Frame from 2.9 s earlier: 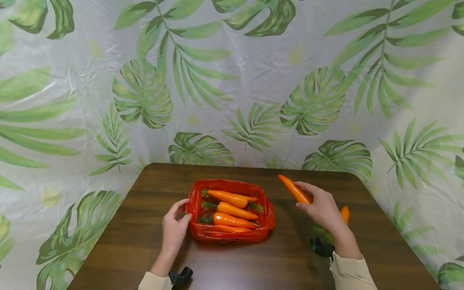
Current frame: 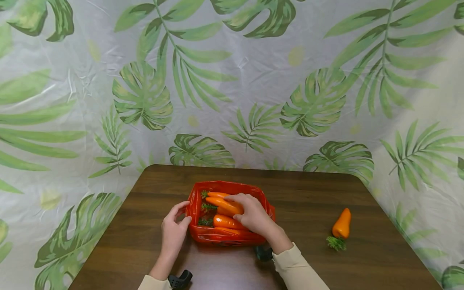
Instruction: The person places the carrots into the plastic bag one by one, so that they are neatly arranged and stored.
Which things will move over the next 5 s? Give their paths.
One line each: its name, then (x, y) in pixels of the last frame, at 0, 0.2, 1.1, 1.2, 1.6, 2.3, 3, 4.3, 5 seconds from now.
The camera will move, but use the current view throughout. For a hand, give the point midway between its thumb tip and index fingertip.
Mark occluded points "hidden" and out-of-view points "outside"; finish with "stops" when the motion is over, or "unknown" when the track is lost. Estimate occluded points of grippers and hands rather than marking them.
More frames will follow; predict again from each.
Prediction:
right hand: (232, 207) (231, 210) (231, 212) (231, 211) (234, 207) (252, 198) (283, 196) (335, 212) (338, 216)

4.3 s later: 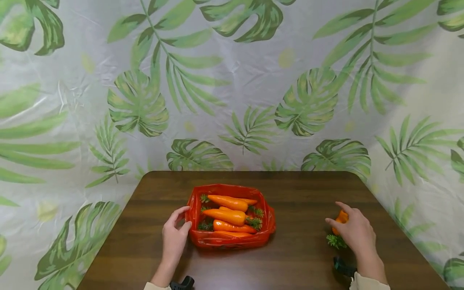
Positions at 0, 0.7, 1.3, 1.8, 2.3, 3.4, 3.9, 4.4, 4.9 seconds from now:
orange carrot with green top: (340, 221) (341, 219) (337, 215) (334, 215) (331, 212) (320, 204) (318, 203) (314, 199) (305, 194)
right hand: (332, 210) (336, 213) (336, 215) (336, 217) (336, 216) (325, 208) (323, 207) (319, 203) (311, 198)

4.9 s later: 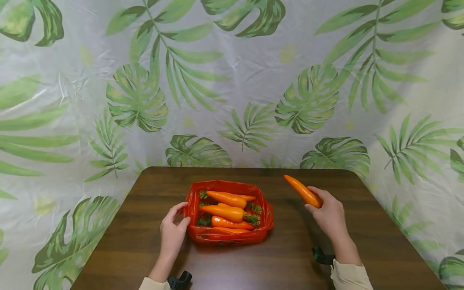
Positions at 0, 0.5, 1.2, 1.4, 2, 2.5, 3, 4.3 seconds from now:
orange carrot with green top: (304, 192) (292, 189) (273, 187) (268, 187) (248, 189) (231, 193) (226, 197) (226, 201)
right hand: (309, 196) (297, 192) (278, 191) (274, 191) (255, 193) (239, 195) (233, 198) (234, 200)

